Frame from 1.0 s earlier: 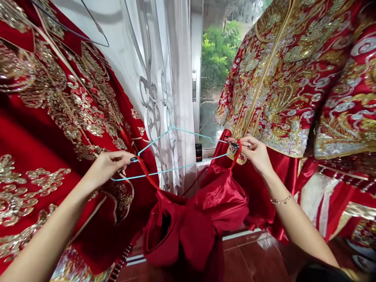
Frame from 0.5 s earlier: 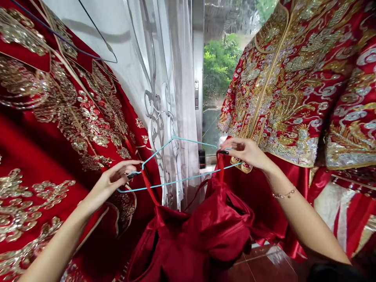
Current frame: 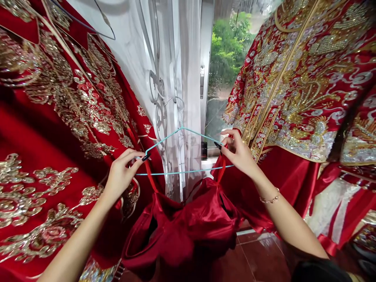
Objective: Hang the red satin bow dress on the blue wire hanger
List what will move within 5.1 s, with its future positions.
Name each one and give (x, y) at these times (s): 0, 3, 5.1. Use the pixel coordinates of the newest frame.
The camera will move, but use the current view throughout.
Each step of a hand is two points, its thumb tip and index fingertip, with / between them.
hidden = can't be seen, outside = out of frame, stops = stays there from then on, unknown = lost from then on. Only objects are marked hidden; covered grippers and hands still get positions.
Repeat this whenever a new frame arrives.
red satin bow dress: (185, 233) (191, 218) (182, 215)
right hand: (221, 147)/(219, 138) (239, 157)/(261, 124) (246, 148)/(249, 150)

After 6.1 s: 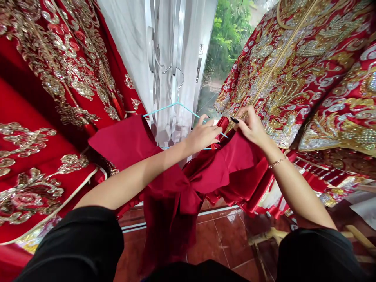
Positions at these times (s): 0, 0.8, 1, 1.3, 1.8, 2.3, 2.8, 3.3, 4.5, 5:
red satin bow dress: (185, 188) (172, 198) (166, 206) (164, 202) (163, 191) (167, 192) (174, 189) (174, 189) (170, 187) (169, 192)
left hand: (221, 138)/(220, 133) (183, 162)/(193, 152) (182, 186)/(178, 184) (171, 179)/(167, 180) (128, 150)/(131, 147) (141, 146)/(134, 144) (142, 154)/(138, 145) (142, 156)/(126, 151) (120, 139)/(111, 146) (116, 136)/(105, 144)
right hand: (235, 122)/(230, 110) (200, 94)/(202, 77) (203, 130)/(199, 118) (190, 166)/(185, 165) (206, 161)/(193, 157) (207, 144)/(196, 150) (216, 143)/(210, 147) (216, 142)/(205, 144) (223, 140)/(219, 140) (229, 136)/(227, 134)

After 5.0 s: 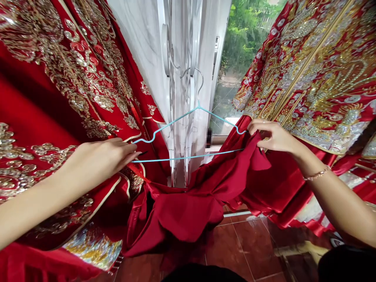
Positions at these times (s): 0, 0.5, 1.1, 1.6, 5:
red satin bow dress: (191, 210) (189, 216) (194, 240) (190, 240) (209, 240)
left hand: (134, 149)/(125, 155) (116, 209)/(124, 207) (133, 225)/(140, 232) (129, 232)/(139, 236) (96, 221)/(79, 240)
right hand: (257, 141)/(254, 139) (258, 176)/(240, 168) (248, 226)/(239, 225) (238, 210)/(230, 210) (273, 150)/(275, 146)

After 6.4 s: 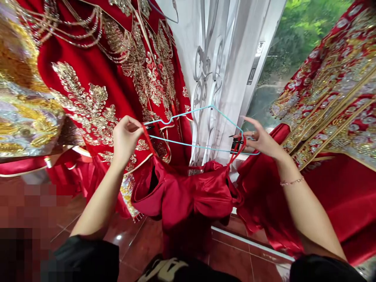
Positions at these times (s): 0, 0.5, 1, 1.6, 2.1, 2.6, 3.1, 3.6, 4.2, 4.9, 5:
red satin bow dress: (185, 200) (182, 199) (192, 199) (194, 203) (192, 202) (188, 198) (188, 193) (195, 184) (188, 183) (188, 180) (192, 180)
left hand: (150, 127)/(140, 127) (158, 115)/(150, 108) (159, 129)/(164, 120) (162, 215)/(158, 215) (150, 209)/(149, 211) (141, 183)/(140, 180) (140, 150)/(140, 145) (157, 122)/(153, 117) (174, 132)/(180, 126) (158, 147)/(167, 146) (156, 148)/(160, 147)
right hand: (241, 143)/(240, 120) (243, 132)/(239, 128) (247, 139)/(248, 126) (238, 194)/(231, 194) (245, 204)/(242, 193) (263, 195)/(260, 181) (268, 172)/(323, 162) (266, 148)/(299, 110) (253, 153)/(249, 127) (259, 169)/(248, 153) (259, 174)/(250, 162)

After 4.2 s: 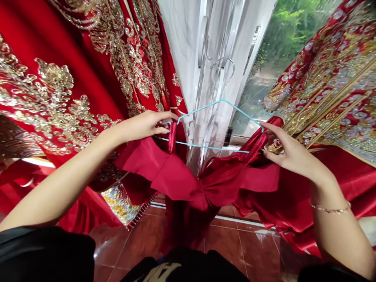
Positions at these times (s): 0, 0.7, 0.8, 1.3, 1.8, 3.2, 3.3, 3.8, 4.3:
red satin bow dress: (197, 188) (202, 184) (204, 184) (214, 177) (215, 184) (219, 190) (220, 191) (219, 193) (201, 192)
left hand: (174, 130)/(178, 122) (158, 151)/(168, 148) (155, 152)/(159, 150) (168, 119)/(159, 122) (240, 139)/(238, 138) (280, 127)/(286, 122) (281, 127)/(284, 122) (252, 151)/(265, 148) (205, 176)/(209, 176)
right hand: (261, 149)/(258, 122) (269, 165)/(261, 150) (267, 169)/(257, 158) (282, 134)/(288, 143) (277, 127)/(284, 137) (293, 102)/(292, 84) (296, 102)/(293, 86) (277, 96)/(275, 88) (275, 106)/(284, 81)

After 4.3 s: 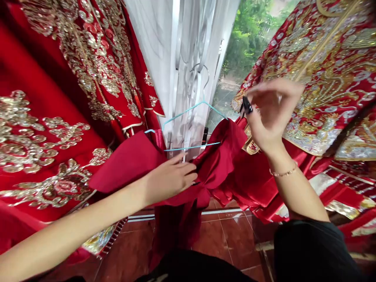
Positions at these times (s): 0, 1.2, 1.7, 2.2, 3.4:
red satin bow dress: (191, 192) (187, 184) (195, 188) (192, 192) (185, 189)
left hand: (192, 176)/(195, 176) (182, 94)/(183, 76) (166, 127)/(156, 127) (152, 120)/(149, 122) (154, 130)/(163, 138)
right hand: (247, 109)/(253, 91) (211, 117)/(212, 100) (226, 123)/(231, 131) (230, 120)/(233, 134) (235, 141)/(224, 145)

